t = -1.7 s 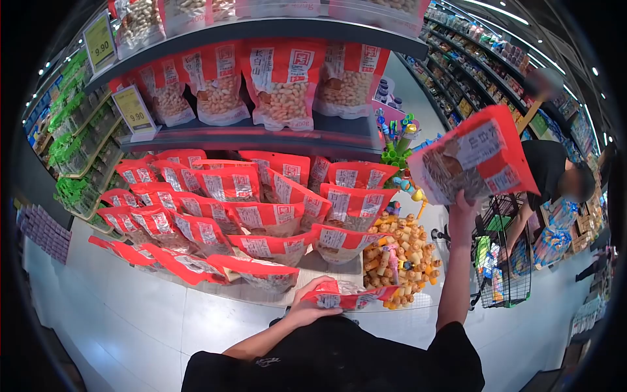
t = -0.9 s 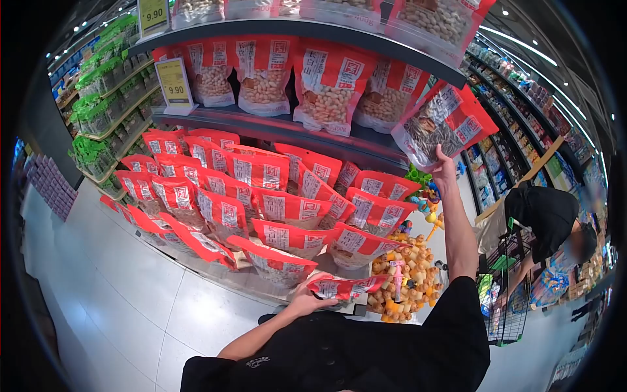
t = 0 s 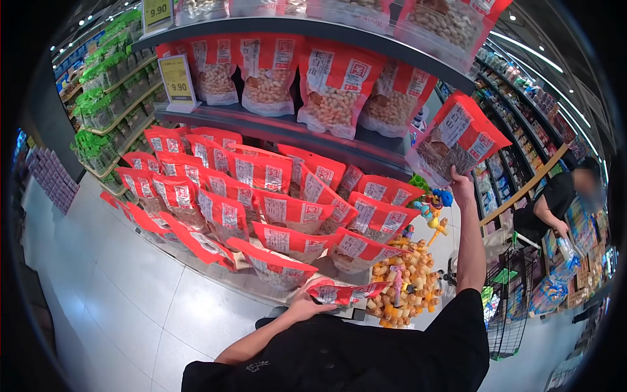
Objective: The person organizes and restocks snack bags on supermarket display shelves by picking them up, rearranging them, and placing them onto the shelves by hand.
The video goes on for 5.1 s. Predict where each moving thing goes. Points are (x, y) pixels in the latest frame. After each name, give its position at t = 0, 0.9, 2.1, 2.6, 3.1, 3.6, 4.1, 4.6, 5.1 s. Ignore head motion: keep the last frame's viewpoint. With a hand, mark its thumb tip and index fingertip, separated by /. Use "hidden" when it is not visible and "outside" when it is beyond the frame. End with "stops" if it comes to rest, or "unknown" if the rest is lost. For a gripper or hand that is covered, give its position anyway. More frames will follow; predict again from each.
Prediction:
red bag of dark sunflower seeds: (456, 142) (408, 111) stops
red snack bag: (345, 293) (346, 294) (346, 287) (351, 283) (348, 286) (347, 284) (328, 278) stops
red bag of white sunflower seeds: (274, 268) (274, 268) (274, 268) (274, 268) (274, 268) (274, 268) (274, 268) (256, 261) (258, 260)
left hand: (334, 307)/(327, 282) (333, 307)/(325, 283) (326, 306)/(316, 285) (330, 303)/(317, 284) (296, 306)/(289, 295) (242, 298)/(240, 290) (223, 291)/(222, 285) (228, 289)/(229, 285) (235, 287)/(236, 282)
right hand: (453, 167)/(455, 157) (412, 134)/(413, 125) (404, 276)/(409, 269) (346, 307)/(358, 292) (342, 307)/(355, 297) (338, 307)/(357, 296) (301, 303)/(309, 295) (274, 268)/(270, 252) (274, 266)/(270, 260)

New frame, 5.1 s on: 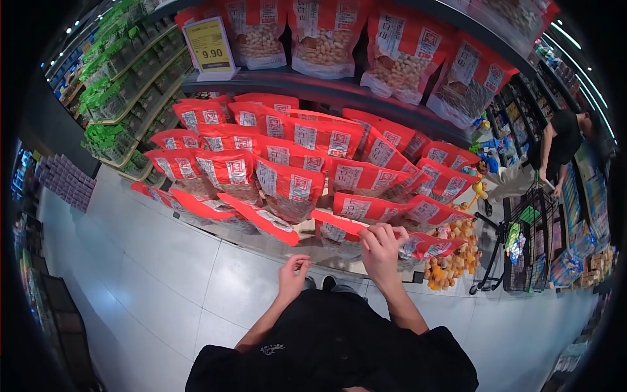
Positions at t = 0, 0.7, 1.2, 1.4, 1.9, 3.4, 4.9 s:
red bag of white sunflower seeds: (345, 233) (337, 250) (337, 249) (338, 251) (349, 266) (290, 175) (310, 80)
red bag of peanuts: (404, 57) (404, 57) (404, 57) (404, 57) (404, 57) (404, 57) (463, 59)
left hand: (307, 262)/(306, 257) (309, 263)/(306, 255) (319, 264)/(306, 244) (319, 263)/(310, 247) (330, 281)/(321, 257) (282, 238)/(271, 203) (297, 120)/(293, 103)
right hand: (364, 238)/(364, 234) (361, 253)/(358, 248) (367, 253)/(369, 244) (375, 260)/(375, 249) (398, 266)/(398, 261) (425, 70)/(446, 72) (459, 98)/(474, 84)

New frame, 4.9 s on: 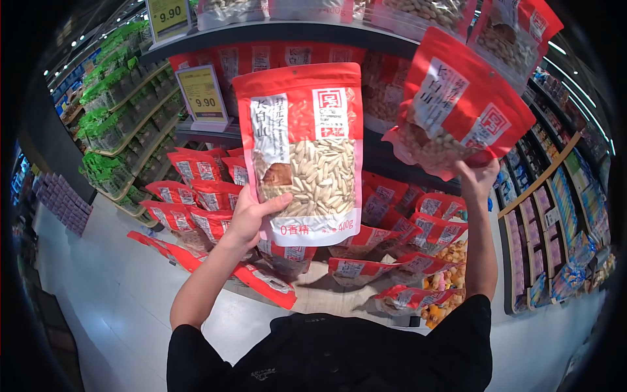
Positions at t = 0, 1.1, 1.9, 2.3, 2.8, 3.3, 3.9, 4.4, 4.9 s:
red bag of white sunflower seeds: (302, 157) (401, 109) (405, 101) (406, 104) (383, 72) stops
red bag of peanuts: (458, 113) (497, 184) (487, 196) (484, 201) (504, 220) (467, 251) (349, 304) (350, 294) (354, 294)
left hand: (290, 198)/(286, 175) (372, 124)/(373, 124) (382, 119)/(375, 98) (381, 126)/(379, 114) (369, 134)/(351, 117) (371, 302)/(397, 240) (321, 322)/(329, 300) (321, 307)/(327, 298) (323, 307)/(327, 298)
right hand: (454, 158)/(469, 141) (490, 223)/(514, 206) (478, 232)/(496, 218) (477, 235)/(493, 221) (498, 256)/(514, 241) (449, 312)/(494, 274) (360, 329)/(361, 315) (358, 312)/(373, 291) (394, 304)/(407, 290)

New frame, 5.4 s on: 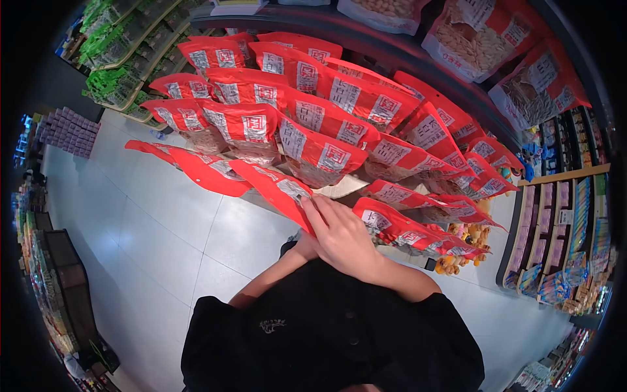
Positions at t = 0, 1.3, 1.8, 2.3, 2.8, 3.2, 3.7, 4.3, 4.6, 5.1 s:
red bag of dark sunflower seeds: (279, 194) (489, 80) (482, 38) (470, 56) (485, 87) (492, 98) (498, 100) (488, 102) (482, 105) (479, 56)
red bag of peanuts: (382, 12) (382, 12) (382, 12) outside outside outside outside outside outside (290, 165)
left hand: (339, 235)/(341, 223) (383, 199)/(351, 108) (426, 111)/(404, 67) outside outside outside outside outside (289, 1)/outside (261, 240)/(250, 180)
right hand: (315, 233)/(311, 202) (464, 206)/(472, 116) (459, 121)/(465, 90) (464, 148)/(481, 124) (474, 157)/(486, 136) (477, 162)/(488, 140) (476, 161)/(485, 137) (472, 154)/(481, 131) (476, 148)/(481, 127) (468, 109)/(474, 85)

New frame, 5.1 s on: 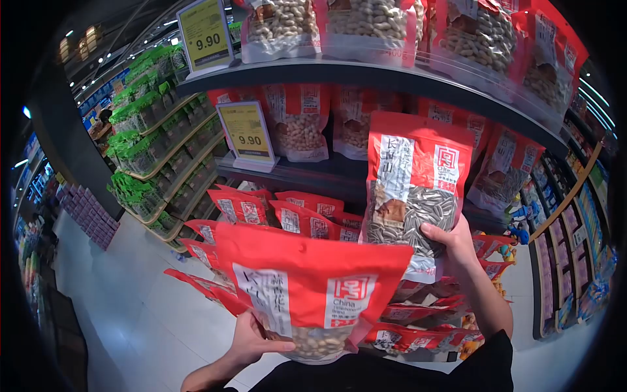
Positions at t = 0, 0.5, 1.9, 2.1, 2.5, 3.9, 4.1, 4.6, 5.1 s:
red bag of dark sunflower seeds: (416, 194) (366, 152) (362, 129) (363, 129) (359, 143) stops
red bag of peanuts: (309, 294) (342, 351) (318, 333) (317, 335) (312, 336) (315, 317) stops
red bag of dark sunflower seeds: (223, 296) (223, 296) (223, 296) (223, 296) (223, 296) (223, 296) (223, 296) (241, 287) (241, 290)
left hand: (292, 344)/(281, 305) (318, 362)/(311, 341) (311, 351)/(303, 331) (313, 350)/(302, 330) (305, 352)/(295, 329) (284, 326)/(276, 329) (263, 318)/(253, 316) (241, 309)/(245, 305) (241, 311)/(243, 307)
right hand: (425, 227)/(431, 204) (375, 171)/(377, 161) (369, 147)/(374, 133) (368, 152)/(378, 141) (362, 228)/(363, 203) (351, 329)/(337, 315) (348, 330)/(337, 316) (337, 328)/(332, 313) (337, 330)/(332, 313)

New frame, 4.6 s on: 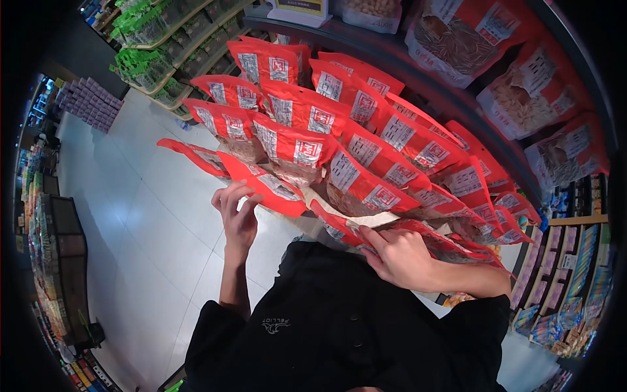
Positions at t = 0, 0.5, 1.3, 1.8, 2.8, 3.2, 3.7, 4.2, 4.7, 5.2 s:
red bag of dark sunflower seeds: (265, 186) (264, 192) (246, 224) (253, 223) (421, 104) (434, 109) (439, 121) stops
yellow price sign: (299, 7) (299, 7) (299, 7) (299, 7) (299, 7) outside outside outside stops
left hand: (252, 202)/(259, 199) (252, 206)/(256, 202) (225, 225)/(225, 231) (197, 228)/(191, 233) (294, 37)/(292, 20) (323, 20)/(321, 11) (331, 13)/(325, 8) (326, 11)/(321, 8) (325, 14)/outside outside
right hand: (370, 253)/(369, 231) (371, 256)/(370, 231) (361, 270)/(359, 229) (321, 275)/(309, 202) (461, 187)/(455, 146) (464, 180)/(461, 148) (464, 186)/(460, 154) unknown

